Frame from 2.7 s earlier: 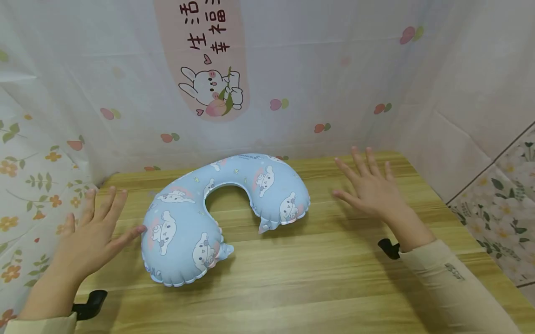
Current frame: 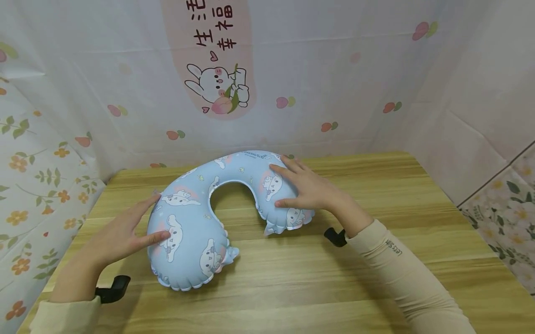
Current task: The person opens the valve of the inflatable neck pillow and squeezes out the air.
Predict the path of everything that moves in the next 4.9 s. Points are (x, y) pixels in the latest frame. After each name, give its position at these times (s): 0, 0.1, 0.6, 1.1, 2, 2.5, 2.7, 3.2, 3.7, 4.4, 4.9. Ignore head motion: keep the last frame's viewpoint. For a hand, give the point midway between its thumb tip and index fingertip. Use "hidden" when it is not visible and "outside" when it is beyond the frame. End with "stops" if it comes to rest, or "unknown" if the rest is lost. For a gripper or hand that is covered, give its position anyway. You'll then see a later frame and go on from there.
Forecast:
light blue inflatable neck pillow: (228, 169) (228, 169) (234, 169) (241, 169) (252, 169) (259, 170) (262, 171) (269, 172) (276, 174) (284, 177) (287, 177)
right hand: (275, 185) (275, 185) (282, 187) (290, 188) (302, 193) (311, 195) (314, 197) (323, 201) (331, 205) (342, 212) (345, 214)

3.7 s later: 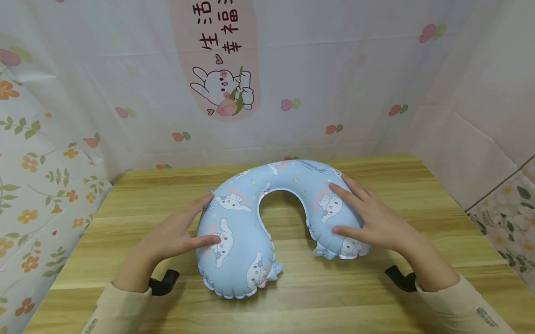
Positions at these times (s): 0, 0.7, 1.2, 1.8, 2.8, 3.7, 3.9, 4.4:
light blue inflatable neck pillow: (280, 176) (288, 179) (291, 180) (291, 180) (289, 181) stops
right hand: (335, 208) (346, 215) (349, 217) (345, 198) (293, 166) (240, 175) (236, 183) (237, 192)

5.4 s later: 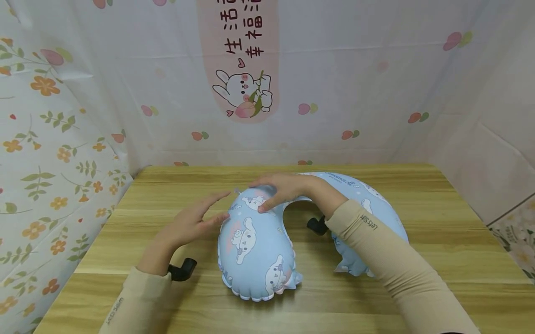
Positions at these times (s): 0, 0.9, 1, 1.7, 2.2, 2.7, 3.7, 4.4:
left hand: (232, 205) (240, 189) (240, 190) (240, 195) (239, 195) (238, 195) (237, 193) (242, 194)

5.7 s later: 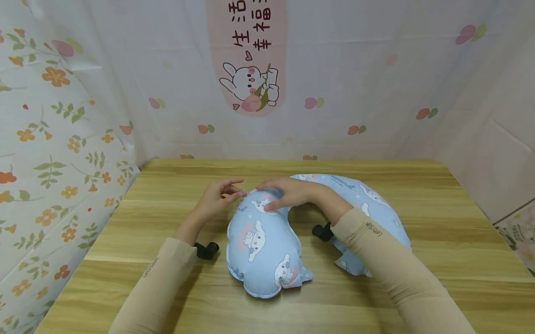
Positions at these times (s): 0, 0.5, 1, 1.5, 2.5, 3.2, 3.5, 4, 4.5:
left hand: (245, 188) (239, 201) (247, 207) (251, 207) (255, 203) stops

